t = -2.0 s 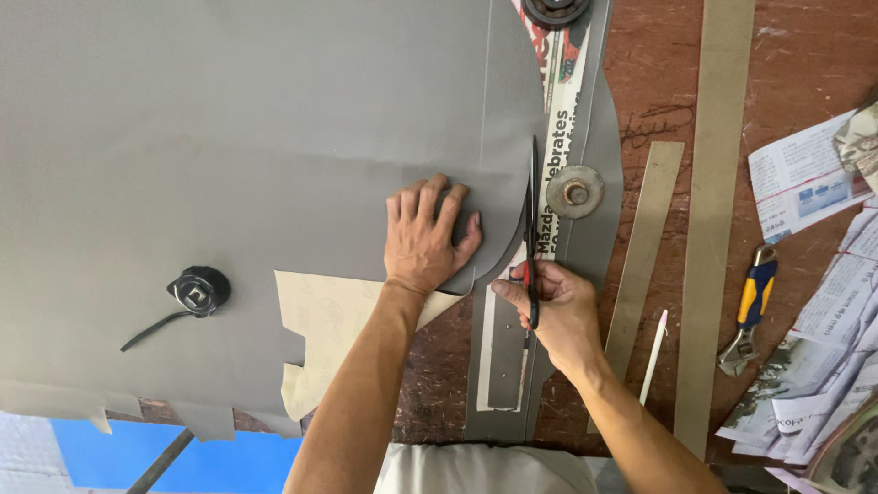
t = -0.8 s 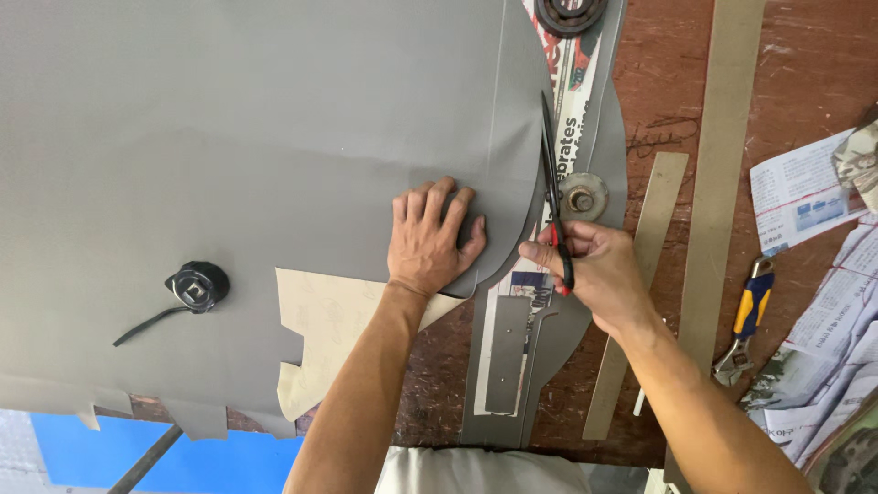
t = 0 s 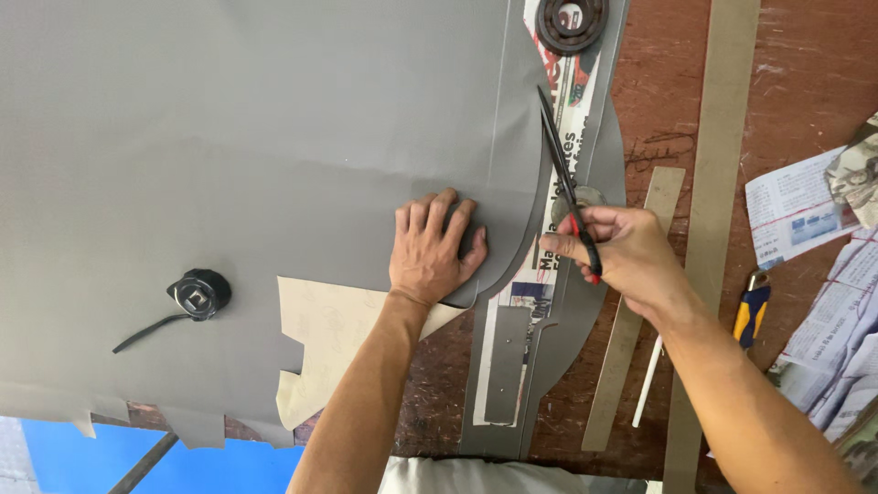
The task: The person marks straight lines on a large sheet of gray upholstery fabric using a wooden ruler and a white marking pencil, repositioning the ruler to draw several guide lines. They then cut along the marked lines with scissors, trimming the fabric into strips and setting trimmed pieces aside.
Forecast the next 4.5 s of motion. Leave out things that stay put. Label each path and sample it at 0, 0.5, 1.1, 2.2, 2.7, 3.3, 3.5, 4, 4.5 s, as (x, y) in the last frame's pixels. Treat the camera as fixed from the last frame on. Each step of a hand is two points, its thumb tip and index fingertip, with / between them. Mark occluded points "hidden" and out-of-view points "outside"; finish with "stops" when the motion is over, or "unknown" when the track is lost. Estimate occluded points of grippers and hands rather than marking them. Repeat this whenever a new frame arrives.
black scissors with red handle: (568, 192) (582, 169) (583, 150) (589, 117) (580, 128) (511, 137) (510, 128) (506, 121) (510, 88)
right hand: (548, 241)/(558, 234) (565, 229)/(575, 216) (573, 211)/(582, 199) (587, 182)/(596, 165) (574, 185)/(577, 179) (487, 172)/(488, 179) (483, 167)/(486, 176) (480, 156)/(487, 167) (480, 125)/(488, 137)

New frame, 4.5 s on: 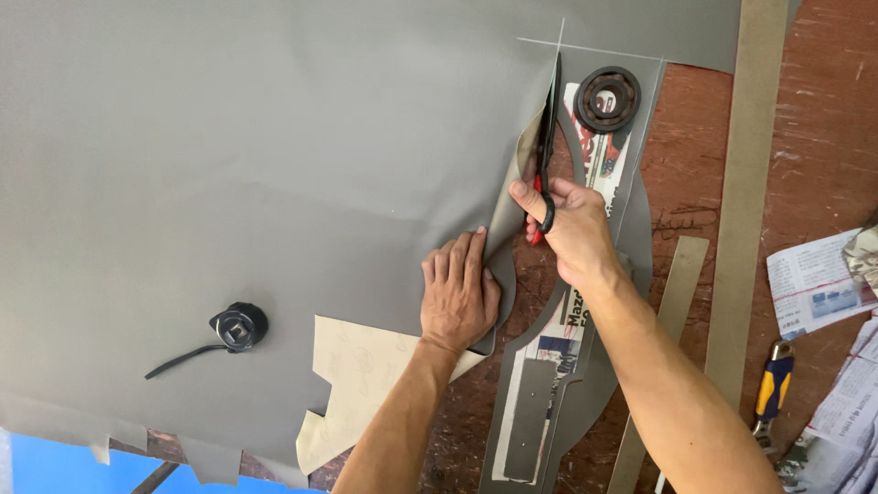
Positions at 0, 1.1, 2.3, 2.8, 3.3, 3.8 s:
black scissors with red handle: (545, 155) (774, 134) (708, 102) (688, 96) (679, 92) (660, 88)
large gray fabric sheet: (302, 222) (326, 176) stops
left hand: (486, 273)/(478, 227) (638, 136)/(632, 71) (635, 145)/(618, 100) (636, 149)/(619, 103) stops
right hand: (515, 187)/(521, 196) (791, 201)/(789, 176) (757, 156)/(742, 130) (737, 152)/(725, 122) (729, 149)/(716, 120) (708, 149)/(696, 113)

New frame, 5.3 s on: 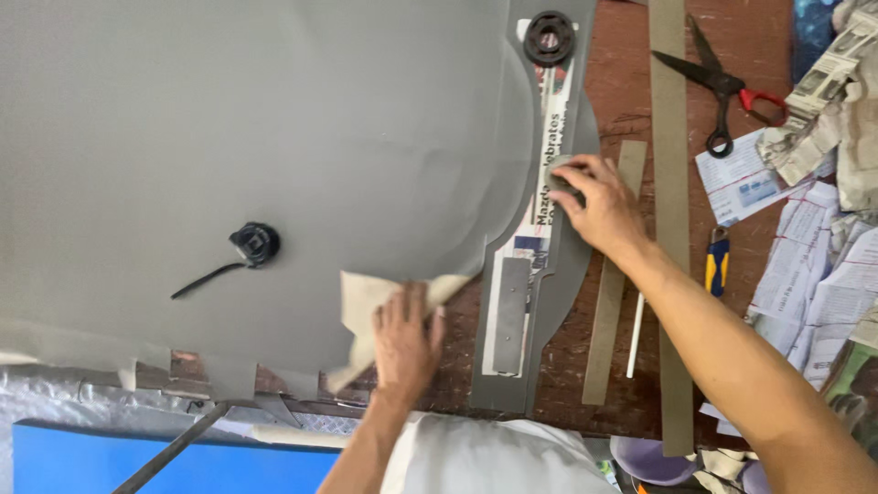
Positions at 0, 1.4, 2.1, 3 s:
large gray fabric sheet: (281, 172) (251, 113) stops
gray fabric strip with newspaper pattern: (543, 192) (543, 192) (525, 197) (537, 267)
black round bearing weight: (549, 38) (532, 40) (614, 80) hidden
gray metal disc weight: (567, 182) (610, 161) (610, 161) hidden
white marking pencil: (635, 333) (631, 318) (539, 357) (600, 365)
left hand: (439, 311)/(421, 281) (546, 76)/outside (513, 262)/(571, 259) (434, 162)/(429, 154)
right hand: (557, 194)/(558, 172) (616, 339)/(633, 324) (534, 361)/(536, 352) (591, 377)/(596, 363)

